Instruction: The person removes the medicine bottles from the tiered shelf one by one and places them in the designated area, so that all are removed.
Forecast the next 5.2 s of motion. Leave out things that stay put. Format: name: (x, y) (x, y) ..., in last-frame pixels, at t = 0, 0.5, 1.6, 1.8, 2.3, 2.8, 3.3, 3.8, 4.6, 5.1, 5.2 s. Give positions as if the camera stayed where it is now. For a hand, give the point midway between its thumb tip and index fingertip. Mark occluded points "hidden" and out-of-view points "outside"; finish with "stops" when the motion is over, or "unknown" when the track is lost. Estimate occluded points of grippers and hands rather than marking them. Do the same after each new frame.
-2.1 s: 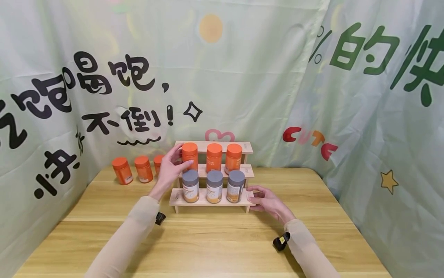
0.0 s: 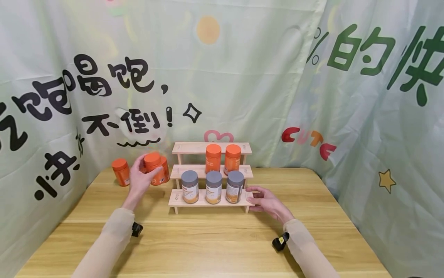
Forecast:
orange medicine bottle: (155, 168) (157, 177) (158, 182) stops
left hand: (158, 161) (159, 172) (160, 176) (160, 176) (159, 175) (159, 176) (158, 172) (156, 162) (184, 154) (202, 151) (205, 152)

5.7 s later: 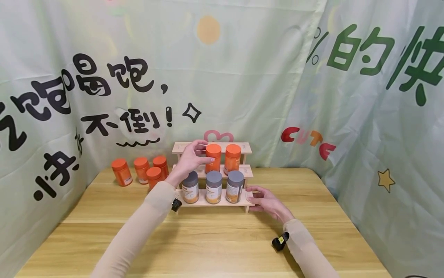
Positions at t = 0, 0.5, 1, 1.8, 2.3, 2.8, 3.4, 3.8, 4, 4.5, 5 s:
orange medicine bottle: (214, 158) (214, 158) (214, 158) (203, 148) (186, 147) (172, 152) (151, 158) (141, 161) (135, 163) (131, 170) (134, 177)
left hand: (215, 151) (216, 153) (217, 153) (206, 139) (188, 137) (173, 142) (150, 147) (140, 150) (134, 153) (131, 160) (132, 168)

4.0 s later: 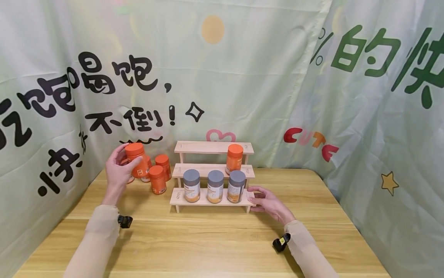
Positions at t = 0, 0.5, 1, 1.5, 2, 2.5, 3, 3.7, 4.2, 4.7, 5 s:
orange medicine bottle: (137, 161) (133, 167) (136, 175) (136, 178) stops
left hand: (137, 151) (133, 158) (134, 166) (135, 171) (137, 174) (136, 175) (137, 168) (147, 155) (172, 149) (194, 145) (204, 145)

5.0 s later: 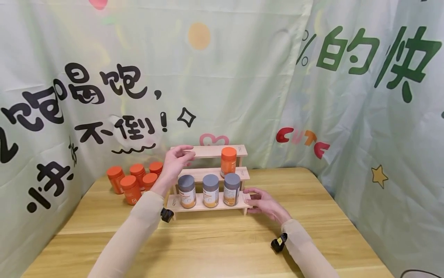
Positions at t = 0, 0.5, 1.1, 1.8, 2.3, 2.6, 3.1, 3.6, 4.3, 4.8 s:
orange medicine bottle: (228, 161) (228, 161) (228, 161) (228, 161) (229, 161) (228, 160) (223, 153) (213, 147) (190, 146) (174, 148)
left hand: (197, 150) (214, 153) (226, 154) (233, 154) (233, 155) (233, 154) (229, 144) (216, 138) (193, 136) (174, 137)

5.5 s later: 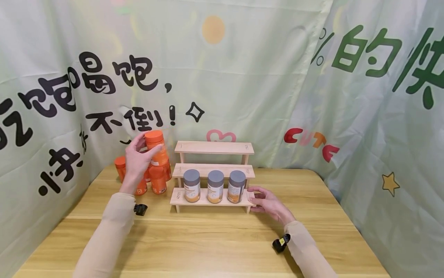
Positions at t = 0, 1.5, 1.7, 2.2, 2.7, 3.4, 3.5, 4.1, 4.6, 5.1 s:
orange medicine bottle: (157, 148) (111, 163) (109, 167) (115, 177) (114, 181) stops
left hand: (158, 138) (112, 154) (109, 157) (115, 170) (115, 175) (114, 175) (114, 175) (113, 167) (119, 164) (146, 169)

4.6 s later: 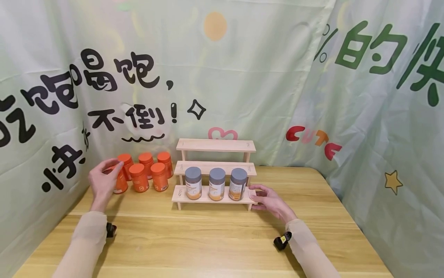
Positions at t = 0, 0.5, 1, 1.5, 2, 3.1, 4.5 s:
gray-capped bottle with white and orange label: (194, 183) (194, 183) (194, 183) (194, 183) (194, 183) (190, 183) (163, 184)
left hand: (121, 161) (148, 166) (172, 174) (186, 178) (193, 177) (192, 176) (165, 177)

